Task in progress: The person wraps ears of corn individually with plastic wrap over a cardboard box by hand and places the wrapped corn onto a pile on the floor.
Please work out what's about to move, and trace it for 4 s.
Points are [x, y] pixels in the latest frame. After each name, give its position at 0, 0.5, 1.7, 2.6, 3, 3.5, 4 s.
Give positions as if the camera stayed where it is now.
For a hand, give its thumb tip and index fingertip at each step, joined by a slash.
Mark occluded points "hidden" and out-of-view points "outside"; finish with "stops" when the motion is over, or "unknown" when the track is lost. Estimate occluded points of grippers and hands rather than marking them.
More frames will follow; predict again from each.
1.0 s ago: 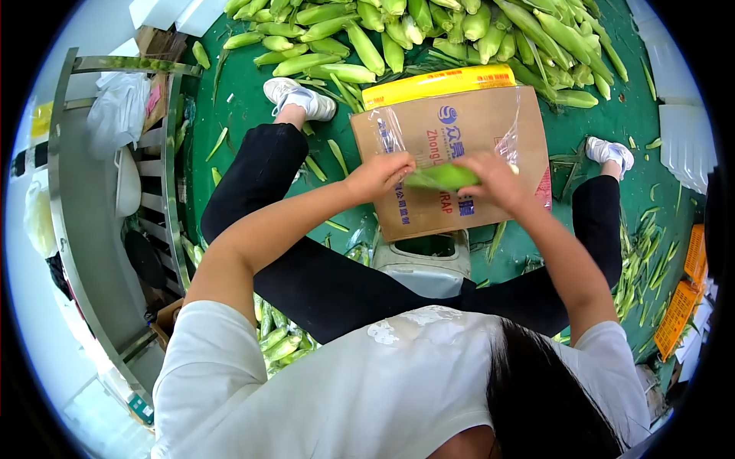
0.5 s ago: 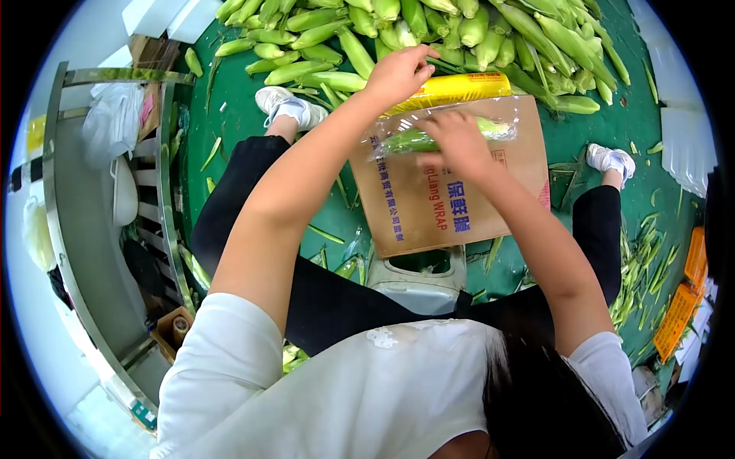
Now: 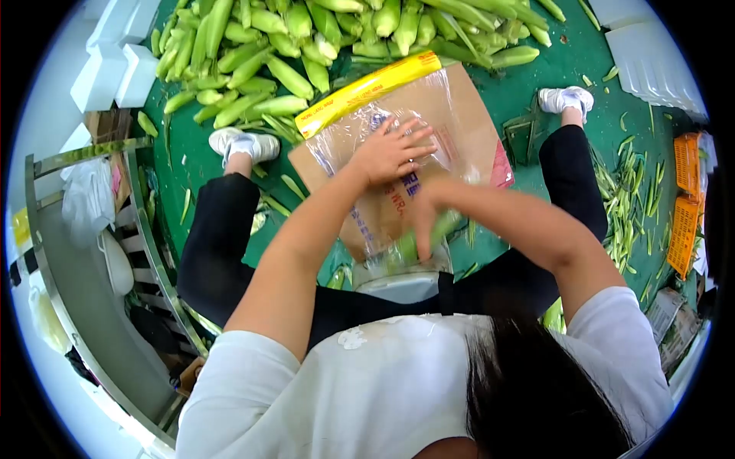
ear of corn in green husk: [427, 235] [502, 217] hidden hidden hidden hidden hidden
ear of corn in green husk: [277, 107] [277, 107] [295, 68] [383, 153] [385, 160] [396, 169] [495, 219]
left hand: [417, 164]/[433, 148] [487, 272]/[478, 239] [313, 93]/[289, 73] [338, 180]/[336, 183] [384, 135]/[377, 118] [414, 134]/[422, 119] [474, 254]/[461, 211]
right hand: [430, 260]/[412, 246] [521, 206]/[494, 191] [465, 148]/[479, 145] [408, 157]/[390, 131] [390, 122]/[396, 106] [399, 198]/[386, 176] [520, 193]/[484, 180]

